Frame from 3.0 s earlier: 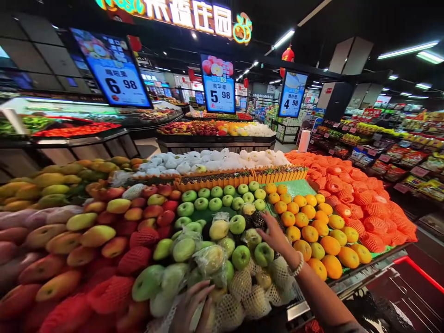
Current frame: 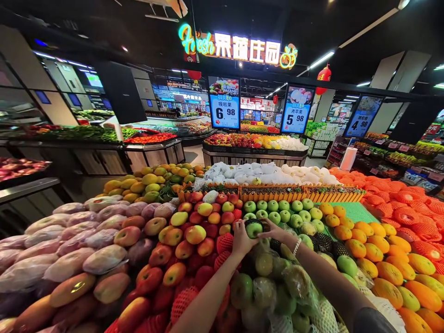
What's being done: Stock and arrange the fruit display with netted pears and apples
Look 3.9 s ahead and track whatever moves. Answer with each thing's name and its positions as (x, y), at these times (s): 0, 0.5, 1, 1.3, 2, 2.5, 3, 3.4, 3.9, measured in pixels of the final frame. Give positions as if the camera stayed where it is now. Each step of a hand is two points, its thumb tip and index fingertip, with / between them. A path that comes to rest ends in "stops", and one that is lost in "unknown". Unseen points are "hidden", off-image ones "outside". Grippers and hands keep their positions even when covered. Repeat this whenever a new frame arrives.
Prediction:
green apple: (254, 229) (260, 223) (261, 220) (260, 222) (261, 223) (260, 224) (262, 227) stops
left hand: (259, 236)/(247, 221) (247, 222)/(249, 218) (258, 235)/(258, 231) (261, 239)/(258, 235) (258, 237)/(258, 234) (260, 242)/(256, 238) (260, 243)/(256, 237) (264, 235)/(263, 233) (284, 242)/(286, 227)
right hand: (259, 233)/(258, 223) (256, 235)/(258, 214) (257, 225)/(262, 219) (257, 228)/(264, 222) (257, 228)/(265, 225) (257, 228)/(264, 227) (271, 230)/(274, 227) (276, 251)/(272, 244) (282, 255)/(284, 230)

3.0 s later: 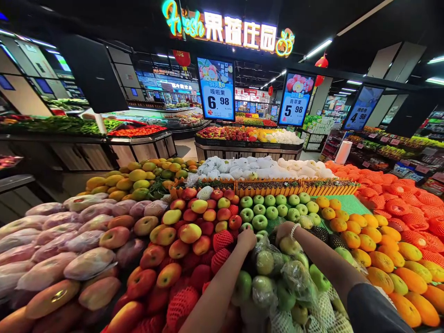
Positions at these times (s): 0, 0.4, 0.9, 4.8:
left hand: (258, 238)/(254, 232) (262, 231)/(261, 229) (282, 237)/(284, 222) (245, 260)/(245, 244)
right hand: (268, 225)/(272, 222) (274, 246)/(270, 239) (281, 250)/(282, 225) outside

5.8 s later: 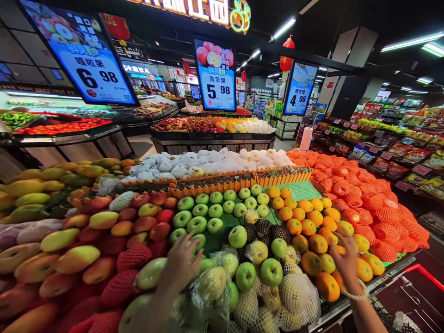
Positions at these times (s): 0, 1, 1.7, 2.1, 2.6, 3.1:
pale yellow pear: hidden hidden (267, 249) (261, 254) (256, 231) (253, 216)
black foam net: hidden hidden (257, 250) (237, 260) (214, 269) (215, 270)
left hand: (201, 248)/(202, 240) (270, 309)/(273, 303) (250, 257)/(247, 256) (228, 260)/(228, 264) (201, 283)/(202, 280) (203, 292)/(205, 287)
right hand: (333, 241)/(332, 234) (256, 226)/(260, 223) (260, 267)/(264, 232) (260, 262)/(265, 240) unknown

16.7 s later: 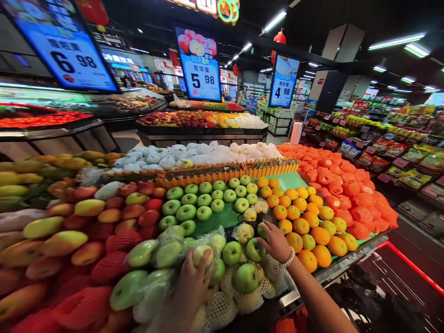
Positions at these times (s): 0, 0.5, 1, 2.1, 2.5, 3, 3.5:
plastic-wrapped pale green fruit: (202, 256) (137, 284) outside outside stops
plastic-wrapped pale green fruit: hidden hidden (143, 258) (73, 302) outside outside outside
left hand: (207, 264)/(209, 252) (157, 291)/(138, 265) outside/(113, 291) (76, 324)/(83, 277) outside outside (64, 277)/(73, 256)
right hand: (259, 238)/(258, 226) (218, 264)/(218, 251) outside/(122, 296) (34, 320)/(99, 267) (137, 286)/(152, 260) (162, 295)/(159, 264) (151, 296)/(161, 257)

